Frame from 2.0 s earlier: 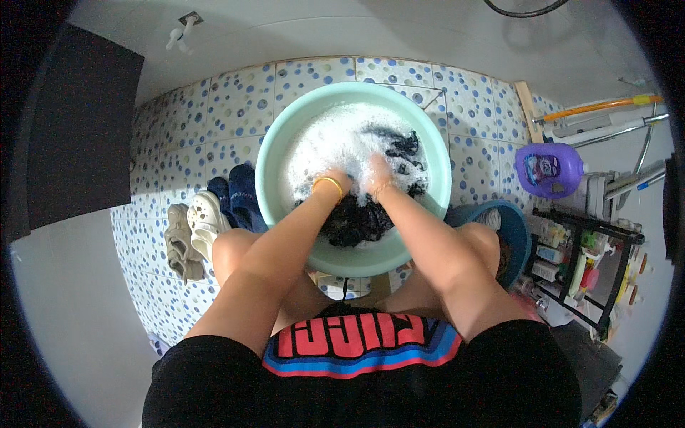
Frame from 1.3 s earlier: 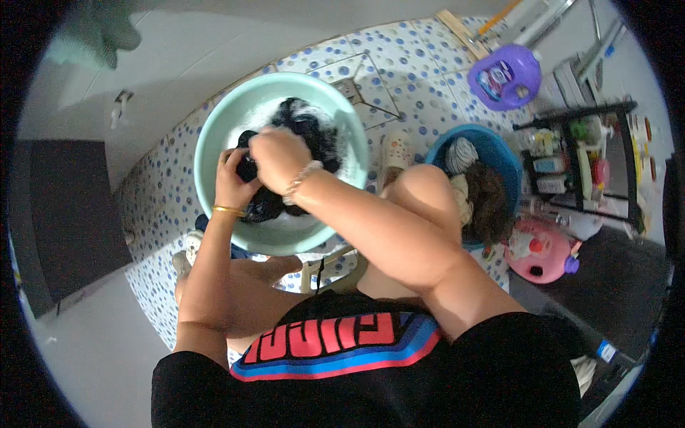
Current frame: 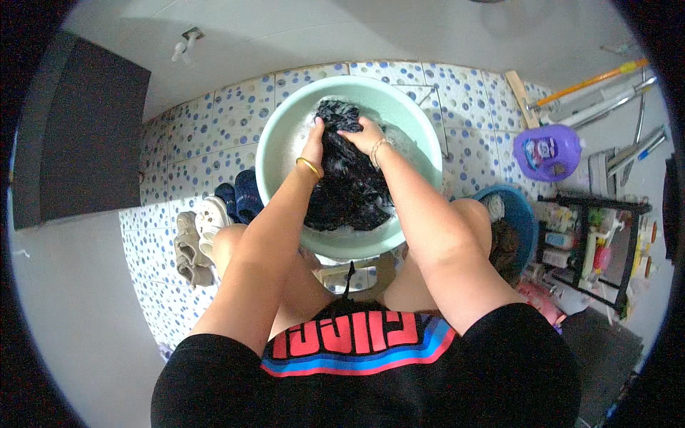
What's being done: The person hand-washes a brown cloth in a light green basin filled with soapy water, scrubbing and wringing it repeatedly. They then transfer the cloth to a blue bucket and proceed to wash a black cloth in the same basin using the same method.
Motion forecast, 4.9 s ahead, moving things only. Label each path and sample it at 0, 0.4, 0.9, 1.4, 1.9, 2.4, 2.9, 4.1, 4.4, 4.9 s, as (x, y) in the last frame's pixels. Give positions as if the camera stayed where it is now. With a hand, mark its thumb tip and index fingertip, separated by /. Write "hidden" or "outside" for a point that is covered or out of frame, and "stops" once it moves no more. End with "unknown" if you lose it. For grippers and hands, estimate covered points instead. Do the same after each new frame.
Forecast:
black cloth: (346, 174) (354, 188) (345, 184) (376, 162) (368, 157) (334, 190) (380, 162) (364, 184) (363, 190) (357, 164)
left hand: (319, 118)/(330, 123) (340, 135)/(351, 135) (321, 114)/(327, 106) (354, 206)/(335, 149) (319, 152)/(322, 139) (313, 143)/(330, 143) (358, 173)/(324, 125) (332, 153)/(333, 130) (338, 145)/(337, 136) (321, 100)/(334, 100)
right hand: (336, 136)/(353, 123) (345, 139)/(358, 148) (369, 193)/(387, 157) (420, 116)/(405, 118) (441, 103)/(419, 93) (359, 172)/(354, 135) (439, 67)/(410, 55) (360, 162)/(361, 134) (356, 155)/(366, 134) (384, 125)/(386, 106)

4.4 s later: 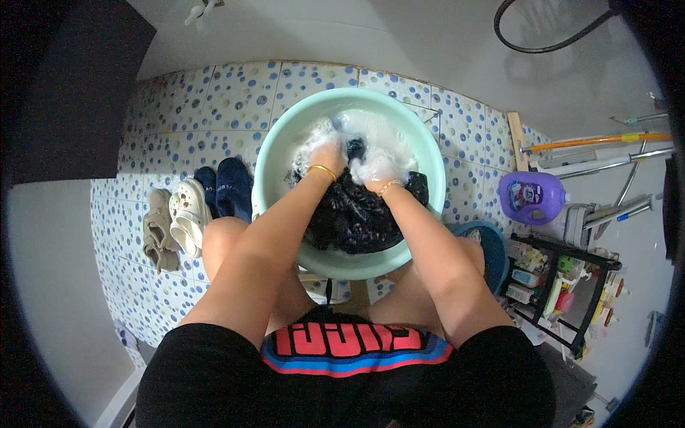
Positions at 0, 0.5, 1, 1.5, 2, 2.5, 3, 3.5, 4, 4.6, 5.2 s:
black cloth: (356, 205) (363, 182) (360, 231) (354, 226) (357, 194) (351, 195) (360, 204) (364, 203) (367, 212) (356, 197) (358, 204)
left hand: (342, 154)/(342, 144) (344, 109)/(357, 111) (353, 137)/(369, 150) (350, 134)/(363, 148) (353, 130)/(341, 130) (333, 146)/(335, 140) (367, 123)/(370, 128) (376, 122)/(386, 128) (374, 128)/(383, 144) (359, 155)/(329, 142) (366, 175)/(369, 163)
right hand: (358, 169)/(372, 149) (399, 149)/(404, 129) (362, 165)/(373, 166) (360, 155)/(366, 160) (385, 120)/(392, 131) (370, 150)/(370, 142) (374, 122)/(380, 130) (384, 124)/(373, 122) (400, 129)/(400, 139) (374, 144)/(389, 144) (378, 188)/(375, 159)

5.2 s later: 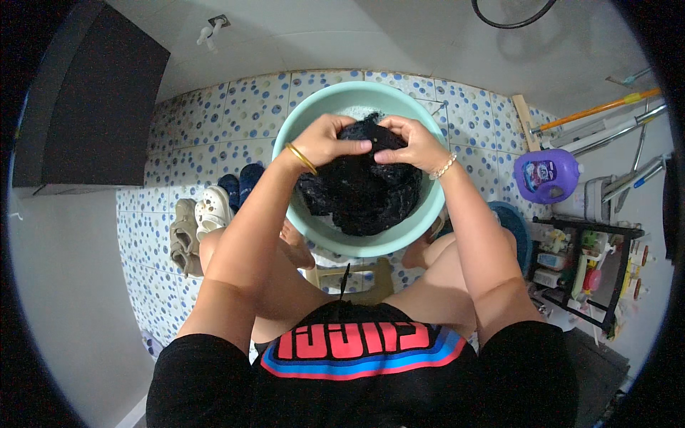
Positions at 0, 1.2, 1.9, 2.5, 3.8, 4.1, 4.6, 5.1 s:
black cloth: (362, 179) (358, 198) (344, 190) (360, 185) (354, 192) (352, 193) (350, 187) (356, 188)
left hand: (365, 150)/(368, 141) (352, 154)/(357, 149) (338, 109)/(356, 119) (356, 116)/(361, 128) (353, 133)/(345, 125) (342, 97)/(367, 113) (289, 106)/(294, 131) (338, 182)/(336, 177)
right hand: (377, 160)/(374, 138) (374, 160)/(372, 154) (340, 134)/(352, 139) (373, 113)/(374, 128) (353, 120)/(358, 127) (351, 124)/(359, 136) (379, 160)/(401, 144) (385, 200)/(396, 173)

